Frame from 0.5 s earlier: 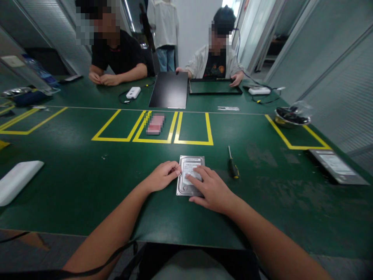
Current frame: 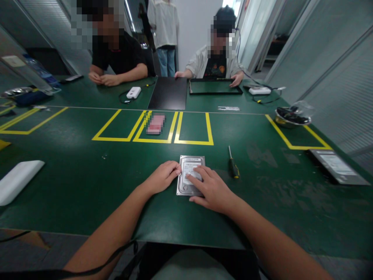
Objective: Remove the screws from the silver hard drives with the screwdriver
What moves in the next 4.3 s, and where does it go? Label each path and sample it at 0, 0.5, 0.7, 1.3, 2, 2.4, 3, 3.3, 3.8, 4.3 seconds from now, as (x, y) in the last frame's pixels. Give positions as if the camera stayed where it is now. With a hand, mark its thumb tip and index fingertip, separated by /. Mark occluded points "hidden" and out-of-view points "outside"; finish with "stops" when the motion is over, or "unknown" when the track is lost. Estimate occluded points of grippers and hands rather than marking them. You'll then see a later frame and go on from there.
black and yellow screwdriver: (233, 165) (233, 165) (233, 165) (233, 165) (233, 165) (233, 165) (232, 160) (230, 161) (238, 149) (220, 141)
left hand: (181, 170)/(180, 174) (181, 172)/(180, 175) (181, 172)/(179, 176) (181, 172)/(178, 176) (181, 171)/(178, 174) (179, 171)/(178, 172) (183, 182)/(177, 174) stops

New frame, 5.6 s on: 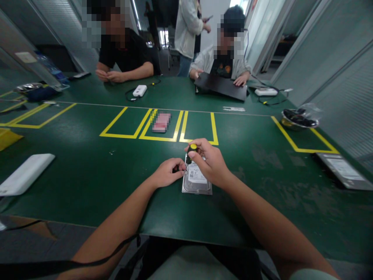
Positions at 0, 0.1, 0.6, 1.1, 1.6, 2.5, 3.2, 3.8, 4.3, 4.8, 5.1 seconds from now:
right hand: (190, 153)/(188, 147) (190, 153)/(188, 147) (189, 153)/(187, 147) (191, 155)/(184, 147) (190, 156)/(184, 149) (191, 157)/(182, 150) (189, 158)/(182, 152) (189, 159)/(182, 151) (190, 156)/(183, 151) (189, 157)/(184, 153) (190, 158)/(182, 155)

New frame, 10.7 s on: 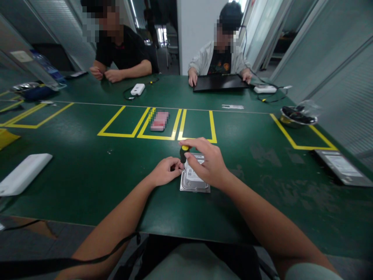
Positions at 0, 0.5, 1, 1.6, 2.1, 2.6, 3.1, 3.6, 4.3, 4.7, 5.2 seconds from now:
black and yellow screwdriver: (184, 154) (184, 155) (185, 156) (182, 157) (185, 156) (185, 155) (185, 155) (219, 143) (228, 159) (232, 158) (238, 162)
right hand: (187, 155)/(179, 148) (185, 157)/(180, 147) (183, 158)/(181, 151) (187, 156)/(178, 151) (185, 155)/(181, 150) (185, 156)/(180, 150) (186, 156)/(181, 148) (218, 142)/(217, 136) (232, 166)/(233, 164) (231, 167)/(232, 164) (206, 188)/(207, 169)

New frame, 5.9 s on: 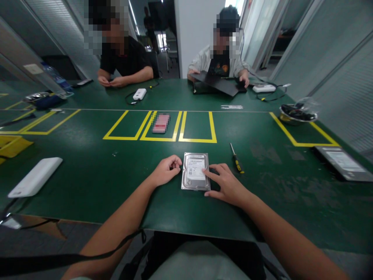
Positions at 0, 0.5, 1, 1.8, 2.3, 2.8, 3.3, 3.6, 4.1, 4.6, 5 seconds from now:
left hand: (180, 169)/(181, 166) (152, 161)/(151, 161) (111, 157)/(109, 154) (115, 156)/(114, 154) (116, 155)/(114, 155) (116, 154)/(114, 155) (108, 151)/(107, 152) (119, 146)/(119, 146) (171, 157)/(174, 156) (194, 163)/(195, 164) (202, 168)/(203, 169)

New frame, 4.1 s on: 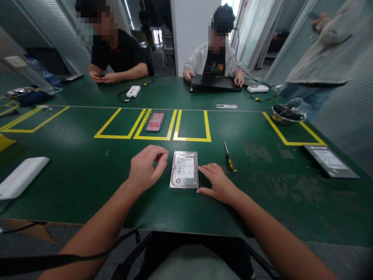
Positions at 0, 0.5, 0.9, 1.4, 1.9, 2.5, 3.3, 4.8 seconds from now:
left hand: (164, 156)/(167, 155) (187, 162)/(188, 163) (196, 167)/(197, 168) (199, 167)/(199, 170) (197, 168)/(198, 168) (199, 166)/(198, 168) (196, 167)/(199, 169) (191, 171)/(191, 172)
right hand: (198, 191)/(196, 168) (198, 191)/(197, 168) (198, 190)/(197, 169) (201, 188)/(200, 171) (202, 187)/(200, 171) (202, 186)/(201, 171) (203, 186)/(200, 172) (233, 158)/(233, 152)

